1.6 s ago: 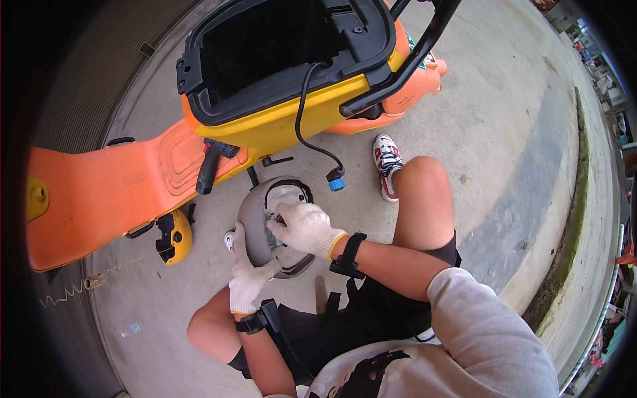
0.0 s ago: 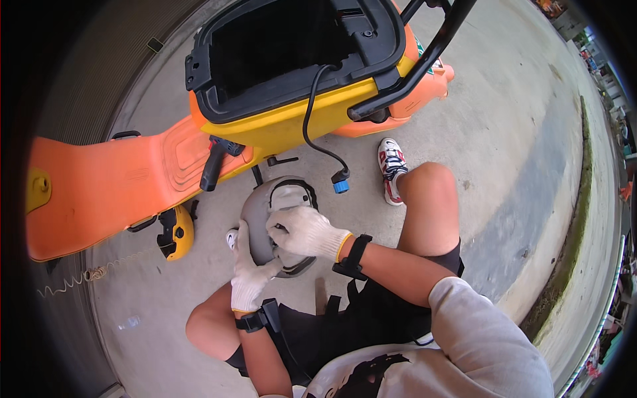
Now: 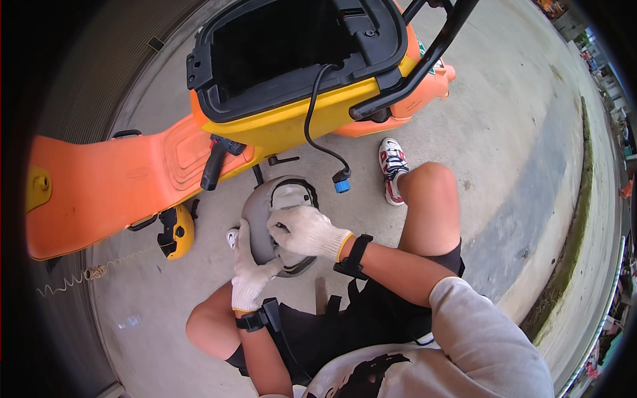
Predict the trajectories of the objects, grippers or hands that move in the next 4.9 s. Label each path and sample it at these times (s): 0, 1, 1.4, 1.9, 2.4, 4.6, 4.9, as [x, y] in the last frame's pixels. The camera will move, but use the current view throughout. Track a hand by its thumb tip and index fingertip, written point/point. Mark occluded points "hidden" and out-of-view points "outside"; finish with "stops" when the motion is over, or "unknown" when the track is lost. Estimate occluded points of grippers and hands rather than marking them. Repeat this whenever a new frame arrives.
black hex key: hidden [281, 229] [284, 229] [284, 225] [284, 231] [270, 221] [272, 227]
left hand: [277, 263]/[243, 225] [275, 267]/[244, 228] [274, 268]/[244, 227] [274, 263]/[245, 226] [272, 253]/[241, 220] [261, 249]/[236, 232] [260, 250]/[237, 233]
right hand: [276, 231]/[276, 228] [286, 206]/[288, 207] [289, 204]/[291, 206] [295, 203]/[299, 207] [285, 216]/[286, 214] [276, 222]/[275, 230] [271, 220]/[268, 228]

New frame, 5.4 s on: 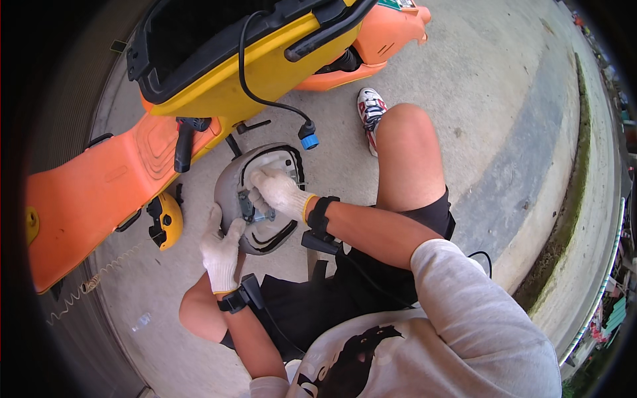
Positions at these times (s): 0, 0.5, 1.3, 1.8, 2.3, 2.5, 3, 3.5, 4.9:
black hex key: [253, 207] [254, 204] [252, 212] [246, 194] [256, 209] [259, 213] [263, 203] [256, 193] hidden
left hand: [240, 223]/[218, 209] [242, 224]/[219, 210] [243, 223]/[221, 208] [238, 226]/[218, 212] [240, 227]/[217, 212] [242, 225]/[219, 209] [242, 224]/[220, 210] [240, 224]/[218, 210] [251, 220]/[222, 190]
right hand: [255, 174]/[249, 188] [250, 180]/[254, 178] [244, 195]/[249, 192] [249, 196]/[251, 188] [259, 191]/[258, 181] [259, 204]/[257, 190] [258, 195]/[258, 183] [257, 183]/[260, 178] [281, 217]/[281, 225]

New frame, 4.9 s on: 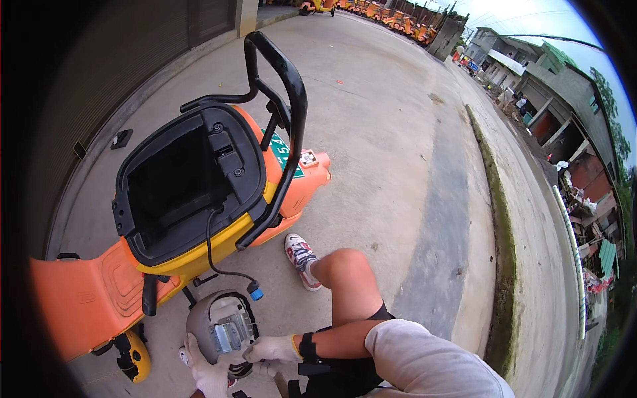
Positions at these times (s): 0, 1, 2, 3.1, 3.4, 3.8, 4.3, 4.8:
right hand: [244, 353]/[245, 360] [241, 365]/[245, 366] [240, 359]/[245, 370] [240, 355]/[242, 364] [235, 358]/[239, 371] [232, 360]/[243, 377] [231, 361]/[242, 383] [226, 367]/[229, 385]

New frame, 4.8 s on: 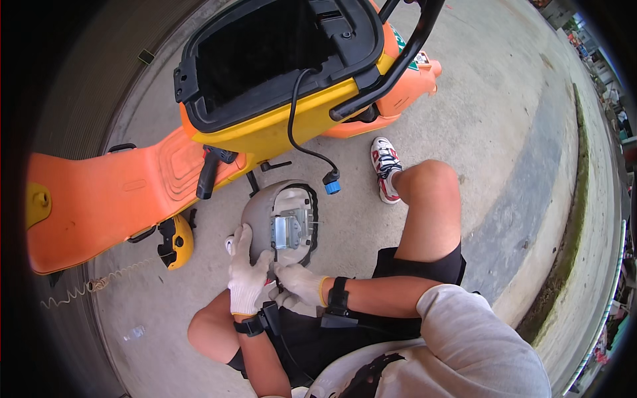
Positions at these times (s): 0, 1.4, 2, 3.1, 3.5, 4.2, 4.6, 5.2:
black hex key: [276, 256] hidden hidden hidden hidden [283, 240] stops
left hand: [265, 257]/[244, 227] [265, 253]/[239, 230] [264, 260]/[236, 239] [264, 249]/[239, 237] [254, 252]/[238, 237] [269, 251]/[246, 239] [263, 262]/[243, 249] [261, 260]/[237, 242]
right hand: [273, 262]/[269, 283] [263, 280]/[268, 274] [269, 302]/[267, 290] [267, 282]/[259, 269] [263, 281]/[261, 273] [282, 217]/[287, 213] [283, 218]/[286, 217] [276, 220]/[279, 222]

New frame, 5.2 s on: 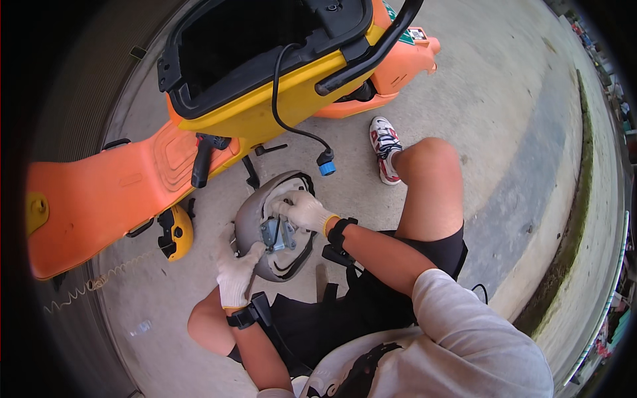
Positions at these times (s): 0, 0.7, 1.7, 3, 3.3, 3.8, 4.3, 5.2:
black hex key: [277, 230] [274, 242] [262, 220] [264, 222] hidden hidden hidden hidden
left hand: [258, 247]/[233, 230] [255, 245]/[231, 225] [257, 243]/[233, 226] [257, 246]/[232, 227] [262, 244]/[234, 225] [275, 244]/[241, 222] [275, 245]/[242, 224] [270, 247]/[239, 226]
right hand: [271, 206]/[276, 208] [268, 228]/[271, 220] [266, 220]/[273, 225] [270, 222]/[276, 227] [274, 217]/[280, 222] [277, 215]/[283, 223] [275, 217]/[281, 223] [278, 210]/[285, 210]

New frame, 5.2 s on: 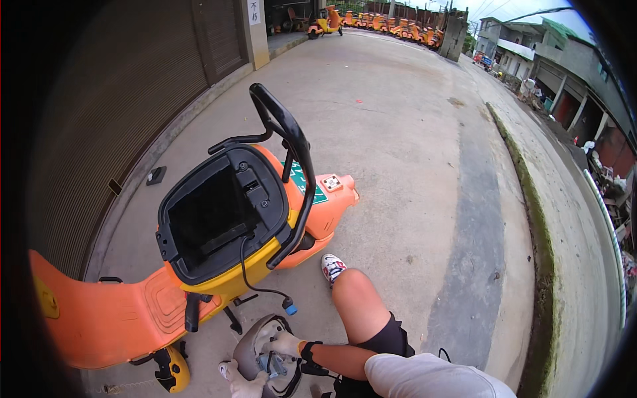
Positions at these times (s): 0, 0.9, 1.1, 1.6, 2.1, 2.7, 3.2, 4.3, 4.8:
black hex key: hidden hidden hidden [273, 350] [265, 359] [264, 362] hidden [271, 360] [270, 359]
left hand: [266, 371]/[236, 357] [259, 362]/[230, 350] [261, 359]/[232, 348] [262, 359]/[234, 346] [253, 367]/[229, 356] [254, 366]/[231, 355] [259, 370]/[234, 359] stops

